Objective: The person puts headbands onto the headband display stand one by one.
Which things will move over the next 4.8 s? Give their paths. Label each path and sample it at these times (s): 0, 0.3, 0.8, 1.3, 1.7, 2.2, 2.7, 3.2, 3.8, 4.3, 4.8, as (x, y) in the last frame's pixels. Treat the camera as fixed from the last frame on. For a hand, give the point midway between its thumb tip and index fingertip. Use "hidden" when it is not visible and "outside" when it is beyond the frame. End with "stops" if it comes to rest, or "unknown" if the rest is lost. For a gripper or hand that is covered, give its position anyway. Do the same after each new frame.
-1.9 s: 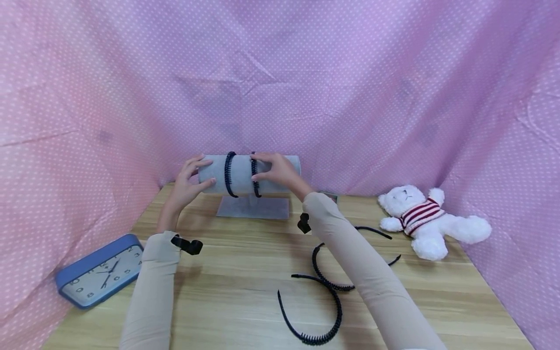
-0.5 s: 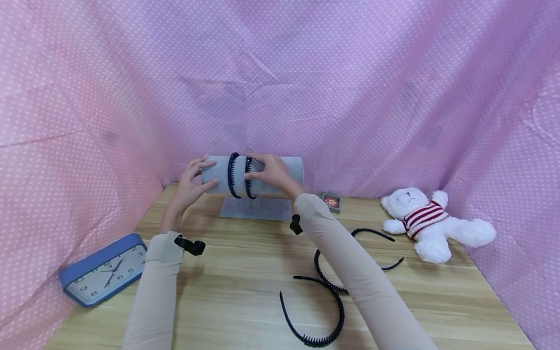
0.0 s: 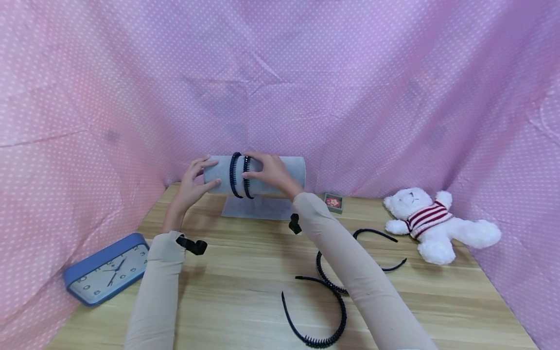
black toothed headband: (321, 343) (321, 343) (321, 343) (321, 343) (321, 343) (321, 343) (319, 339) (308, 324) (295, 311) (285, 300) (279, 290)
right hand: (239, 164) (237, 165) (236, 164) (244, 169) (265, 199) (299, 264) (310, 287) (308, 284) (313, 293) (308, 290) (300, 283)

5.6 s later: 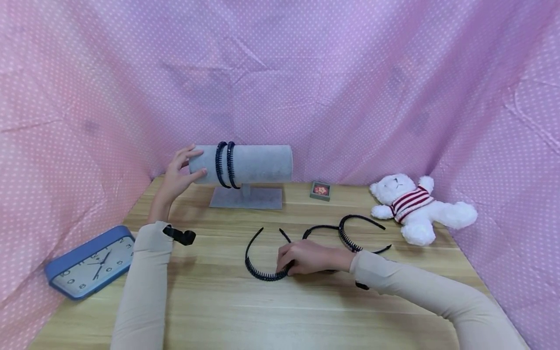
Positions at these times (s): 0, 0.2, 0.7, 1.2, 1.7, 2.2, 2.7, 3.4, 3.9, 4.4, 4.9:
black toothed headband: (265, 277) (264, 276) (262, 255) (268, 231) (277, 209) (293, 193) (309, 179) (316, 162) (306, 157) (299, 157) (297, 159)
right hand: (279, 277) (278, 276) (273, 260) (277, 238) (286, 218) (303, 203) (319, 188) (320, 171) (308, 164) (299, 160) (295, 161)

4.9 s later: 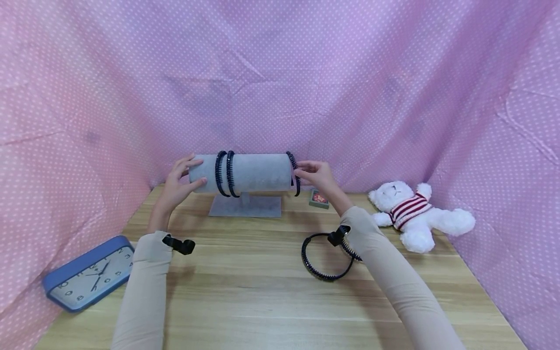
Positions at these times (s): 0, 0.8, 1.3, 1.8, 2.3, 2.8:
black toothed headband: (295, 166) (291, 168) (290, 169) (286, 170) (285, 171) (278, 172)
right hand: (293, 168) (288, 168) (288, 167) (286, 167) (282, 165) (273, 166)

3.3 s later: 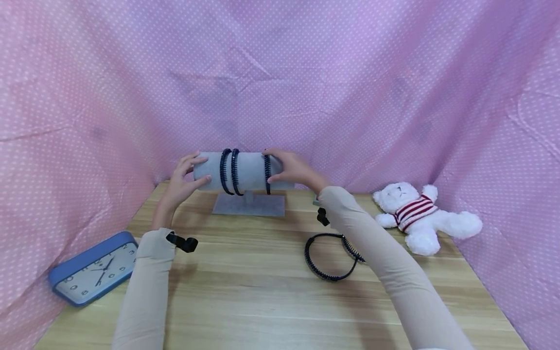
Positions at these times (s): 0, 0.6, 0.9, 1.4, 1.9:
black toothed headband: (267, 171) (256, 171) (250, 171) stops
right hand: (262, 167) (250, 167) (243, 167) (241, 165) (273, 188)

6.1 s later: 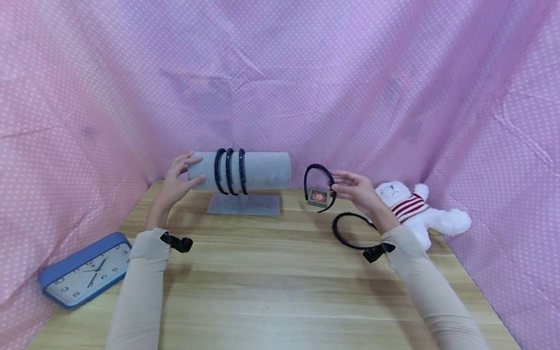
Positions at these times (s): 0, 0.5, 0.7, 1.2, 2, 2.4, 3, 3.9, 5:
black toothed headband: (326, 171) (310, 161) (305, 162) (294, 165) (291, 167) (291, 168) (288, 169) (281, 169) (261, 170)
right hand: (332, 180) (314, 169) (306, 166) (294, 163) (290, 163) (289, 162) (290, 155) (279, 162) (257, 164)

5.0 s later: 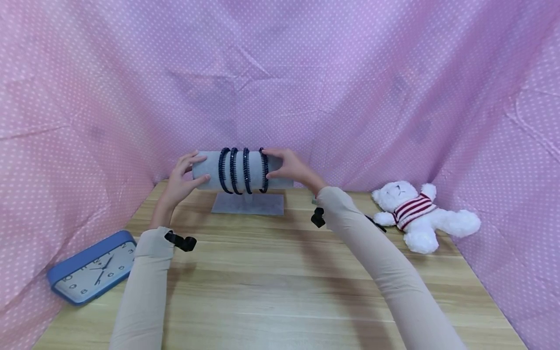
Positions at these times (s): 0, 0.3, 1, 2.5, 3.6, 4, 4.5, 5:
black toothed headband: (376, 225) (376, 225) (376, 225) (341, 229) (344, 225) (358, 215) (348, 198) (325, 172)
right hand: (261, 164) (256, 164) (255, 165) (338, 229) (348, 229) (359, 213) (354, 198) (332, 177)

